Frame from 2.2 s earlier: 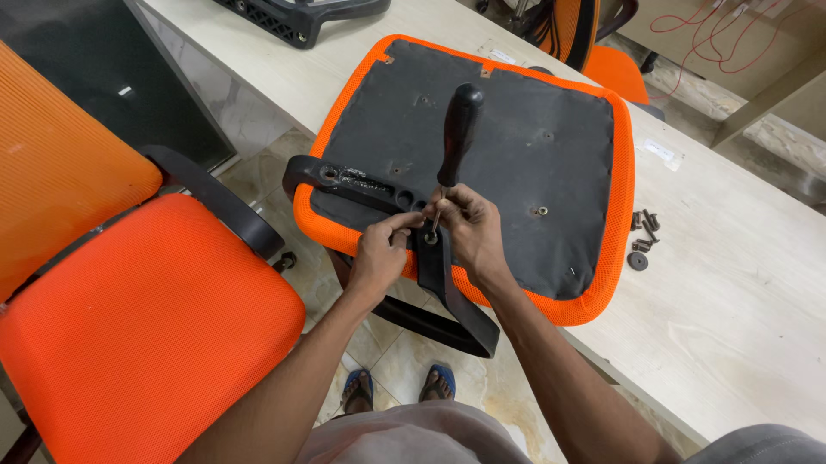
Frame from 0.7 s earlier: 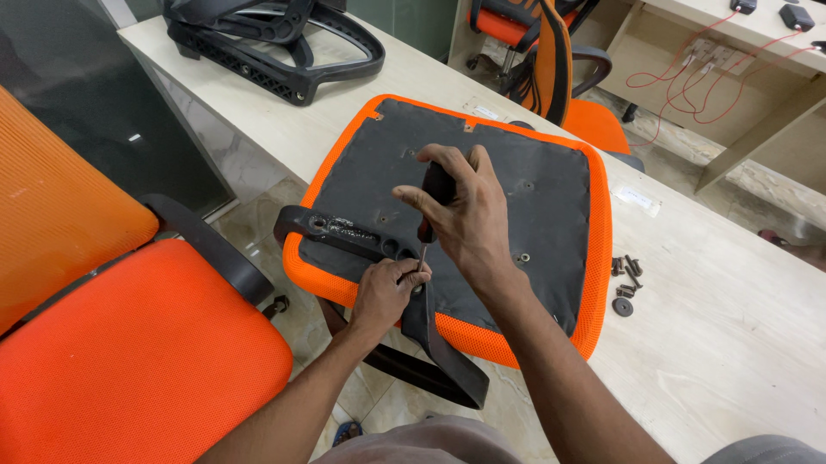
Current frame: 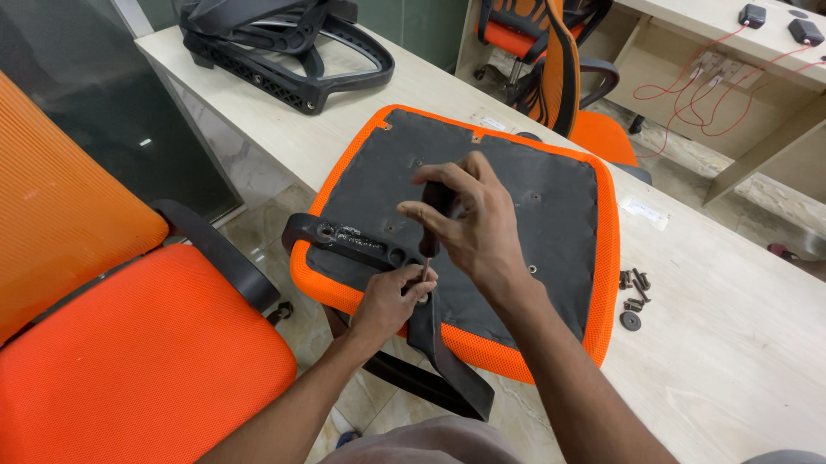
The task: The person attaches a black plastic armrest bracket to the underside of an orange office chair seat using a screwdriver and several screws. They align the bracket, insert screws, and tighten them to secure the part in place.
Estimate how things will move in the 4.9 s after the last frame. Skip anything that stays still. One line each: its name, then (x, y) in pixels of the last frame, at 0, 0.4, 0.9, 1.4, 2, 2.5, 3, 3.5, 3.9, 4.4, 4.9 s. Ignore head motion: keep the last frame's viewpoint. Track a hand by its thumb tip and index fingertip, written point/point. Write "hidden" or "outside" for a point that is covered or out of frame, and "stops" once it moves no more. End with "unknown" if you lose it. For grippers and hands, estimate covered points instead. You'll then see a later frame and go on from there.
black-handled screwdriver: (432, 229) (433, 234) (426, 228) (422, 234) (430, 230) (417, 239) (434, 233) (430, 236) (425, 234) (437, 236) (444, 232)
right hand: (406, 214)/(420, 183) (407, 226)/(429, 193) (393, 204)/(404, 162) (392, 220)/(399, 178) (408, 201)/(412, 163) (391, 233)/(387, 191) (416, 222)/(434, 193) (414, 208)/(409, 162) (404, 208)/(404, 171) (410, 224)/(424, 195) (421, 221)/(437, 193)

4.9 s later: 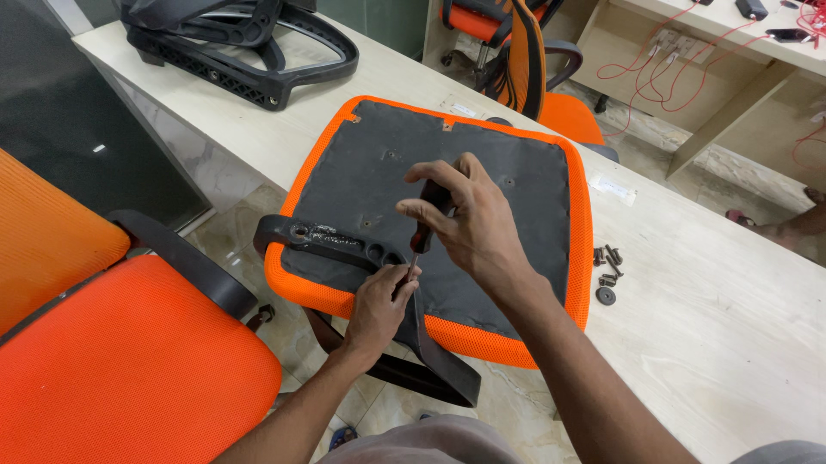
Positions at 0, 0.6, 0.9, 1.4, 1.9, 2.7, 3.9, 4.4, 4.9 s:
black-handled screwdriver: (426, 224) (417, 228) (416, 227) (415, 224) (419, 224) (418, 226) (399, 234) (407, 233) (423, 227)
right hand: (403, 214)/(417, 186) (400, 209)/(398, 168) (396, 223)/(406, 188) (390, 203)/(400, 174) (406, 202)/(396, 162) (415, 214)/(408, 184) (383, 226)/(375, 180) (382, 222)/(384, 183) (410, 211)/(423, 184)

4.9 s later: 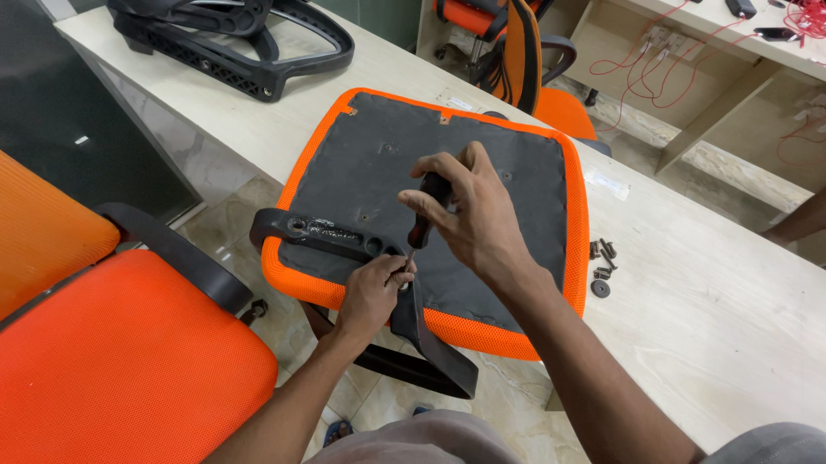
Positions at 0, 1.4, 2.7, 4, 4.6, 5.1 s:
right hand: (410, 206)/(424, 179) (384, 210)/(381, 172) (406, 210)/(425, 185) (401, 209)/(411, 184) (399, 215)/(421, 184) (396, 202)/(409, 178)

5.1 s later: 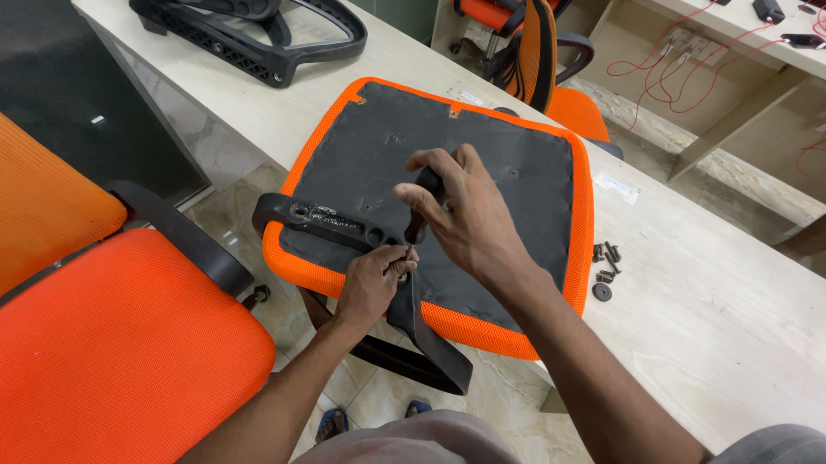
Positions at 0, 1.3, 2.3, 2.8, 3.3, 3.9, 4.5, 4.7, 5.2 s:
left hand: (413, 262)/(413, 256) (412, 268)/(412, 261) (411, 274)/(411, 267) stops
right hand: (403, 195)/(417, 172) (405, 197)/(405, 164) (406, 193)/(403, 168) (400, 198)/(394, 165) (394, 205)/(385, 170) (401, 201)/(409, 172) (407, 195)/(403, 174) (409, 195)/(418, 175) (421, 205)/(421, 178)

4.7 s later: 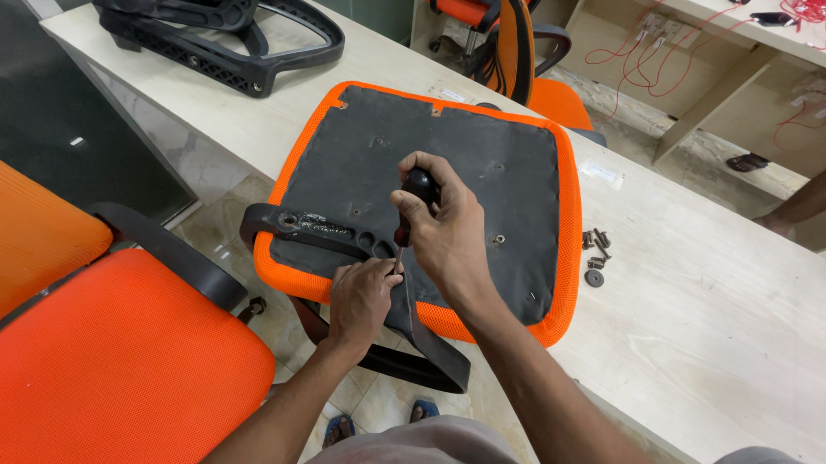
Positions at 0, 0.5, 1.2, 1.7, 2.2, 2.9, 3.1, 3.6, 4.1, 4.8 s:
black-handled screwdriver: (407, 222) (408, 220) (400, 224) (395, 224) (405, 220) (496, 226) (501, 257) (632, 261) (660, 279) (681, 281)
left hand: (400, 275)/(396, 268) (402, 275)/(396, 267) (403, 279)/(400, 277) (401, 279)/(396, 275) (403, 276)/(398, 270) (397, 277)/(399, 268) (432, 273)/(433, 268) (588, 302)/(585, 297) stops
right hand: (393, 196)/(401, 175) (405, 204)/(404, 177) (392, 207)/(389, 192) (386, 205)/(383, 189) (409, 192)/(408, 177) (554, 221)/(553, 223) (552, 270)/(540, 270) (663, 292)/(649, 293) (682, 313)/(676, 307) (663, 315)/(690, 312)

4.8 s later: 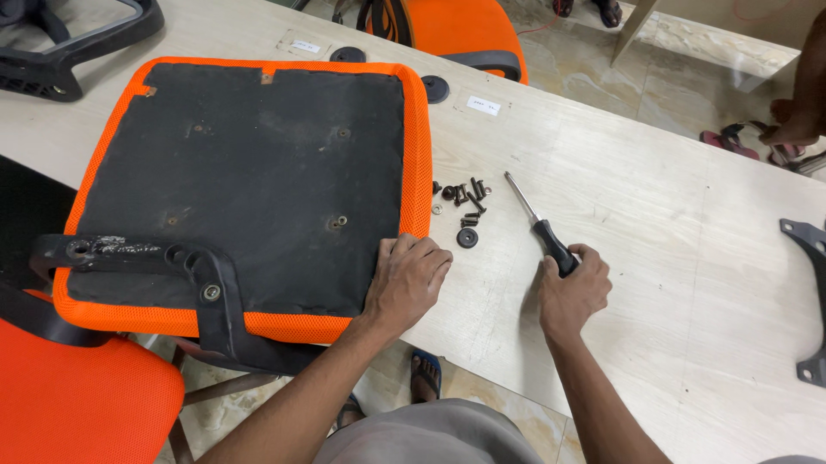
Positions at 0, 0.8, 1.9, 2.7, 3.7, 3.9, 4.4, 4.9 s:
small metal washer: hidden hidden (460, 209) hidden (449, 221) (432, 217) (411, 214) (409, 216)
left hand: (448, 269)/(447, 262) (450, 269)/(450, 262) (451, 270)/(452, 261) (451, 267)/(450, 260) (450, 225)/(441, 222) (437, 219)/(429, 221) (412, 212)/(411, 218) (412, 214)/(412, 219)
right hand: (547, 262)/(573, 252) (461, 206)/(466, 197) (478, 194)/(479, 187) (461, 214)/(462, 210) (456, 221)/(451, 223) (493, 189)/(490, 189) (476, 200)/(487, 196) (479, 207)/(487, 211)

